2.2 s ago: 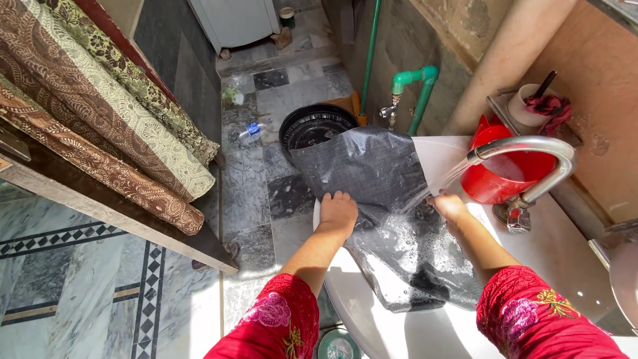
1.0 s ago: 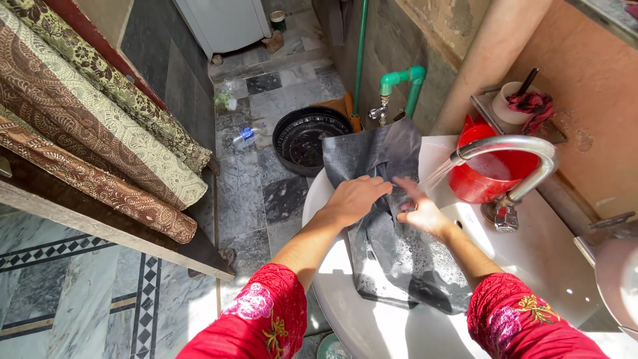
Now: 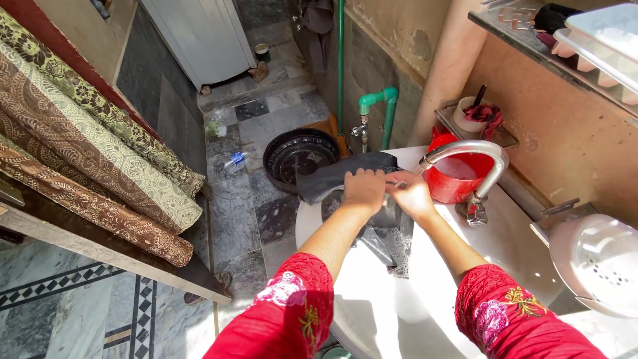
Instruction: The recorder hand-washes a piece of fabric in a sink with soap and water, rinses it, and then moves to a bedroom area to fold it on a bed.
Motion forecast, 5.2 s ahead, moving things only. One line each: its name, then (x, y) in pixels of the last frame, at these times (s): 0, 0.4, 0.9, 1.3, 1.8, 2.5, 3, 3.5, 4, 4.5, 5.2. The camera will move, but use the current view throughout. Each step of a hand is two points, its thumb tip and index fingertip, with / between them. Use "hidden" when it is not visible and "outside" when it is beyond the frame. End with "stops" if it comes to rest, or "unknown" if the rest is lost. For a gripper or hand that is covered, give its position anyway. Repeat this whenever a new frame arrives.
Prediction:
dark grey fabric with brown patterned side: (371, 207) (375, 213) (373, 192) (366, 208) (389, 200) (394, 230) (390, 237) (384, 234) (387, 228) (366, 213) (353, 209)
chrome tap handle: (476, 213) (476, 213) (476, 213) (476, 213) (476, 213) (476, 213) (466, 208) (466, 215) (466, 214) (460, 213) (458, 214)
left hand: (383, 199)/(383, 175) (366, 173)/(360, 174) (352, 162)/(359, 164) (329, 194)/(318, 180) (400, 218)/(383, 162) (404, 195)/(385, 190) (403, 191)/(406, 180) (384, 190)/(393, 174) (391, 182)/(385, 169) (363, 154)/(356, 142) (355, 168)/(363, 154)
right hand: (384, 187)/(383, 180) (401, 177)/(391, 171) (403, 207)/(393, 217) (411, 205)/(415, 186) (419, 182)/(404, 172) (448, 203)/(447, 206) (455, 202)/(478, 200) (453, 217)/(474, 228) (456, 215)/(469, 228) (458, 207)/(452, 220) (460, 206)/(454, 210)

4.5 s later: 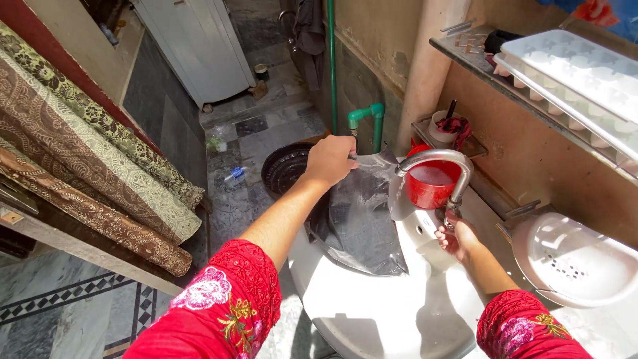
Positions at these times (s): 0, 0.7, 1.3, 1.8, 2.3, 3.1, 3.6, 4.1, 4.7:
dark grey fabric with brown patterned side: (359, 217) (347, 214) (349, 223) (356, 226) (348, 203) (358, 181) (390, 225) (457, 313) outside
chrome tap handle: (451, 220) (447, 221) (432, 211) (445, 218) (471, 228) stops
left hand: (355, 163)/(349, 153) (348, 176)/(356, 164) (355, 188)/(364, 174) (363, 187)/(368, 179) (350, 150)/(354, 140) (316, 66)/(311, 64) (331, 106)/(354, 60) (341, 195)/(439, 131) (469, 254)/(472, 220)
right hand: (448, 214)/(443, 226) (450, 213)/(444, 218) (425, 211)/(445, 223) (447, 210)/(439, 221) (365, 217)/(379, 204) (416, 164)/(425, 159) (458, 192)/(465, 182) (531, 256)/(530, 245) outside

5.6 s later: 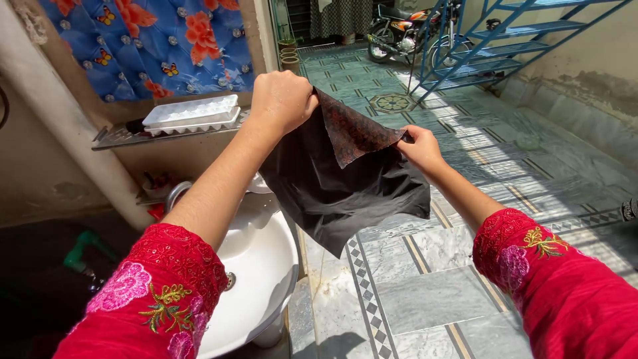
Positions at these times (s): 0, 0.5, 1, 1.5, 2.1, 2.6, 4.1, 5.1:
dark grey fabric with brown patterned side: (341, 175) (454, 204) (562, 239) (628, 285) outside outside hidden hidden
left hand: (312, 97)/(298, 100) (422, 116)/(407, 119) (531, 160)/(517, 148) (617, 196)/outside outside outside unknown
right hand: (392, 139)/(395, 137) (518, 169)/(518, 168) outside outside outside outside unknown

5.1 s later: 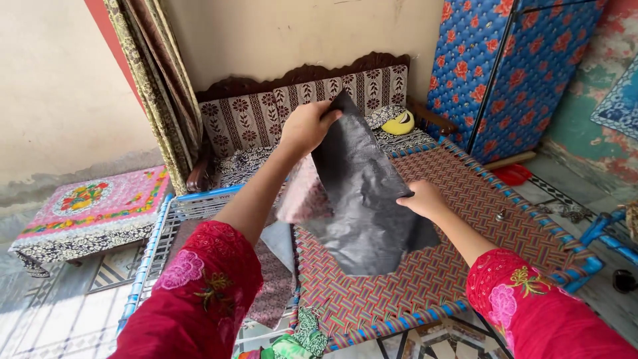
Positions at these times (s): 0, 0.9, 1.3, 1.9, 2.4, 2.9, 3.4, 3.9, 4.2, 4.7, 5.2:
dark grey fabric with brown patterned side: (357, 194) (342, 164) (341, 161) (350, 207) (339, 224) (338, 263) (338, 263) (338, 263) (338, 263) (338, 263) hidden
left hand: (341, 112)/(334, 114) (304, 119)/(304, 116) (297, 129)/(300, 126) (278, 192)/(279, 188) (287, 187)/(286, 176) (296, 170)/(289, 153) (312, 163)/(307, 147) (372, 152)/(368, 136) (421, 147)/(417, 130) (471, 155)/(468, 139) (487, 167)/(482, 150)
right hand: (396, 204)/(401, 197) (393, 132)/(398, 131) (386, 134)/(385, 133) (369, 208)/(361, 193) (355, 188)/(351, 184) (355, 160)/(351, 150) (372, 154)/(369, 142) (426, 151)/(423, 138) (469, 145)/(465, 134) (522, 158)/(520, 146) (539, 174)/(539, 161)

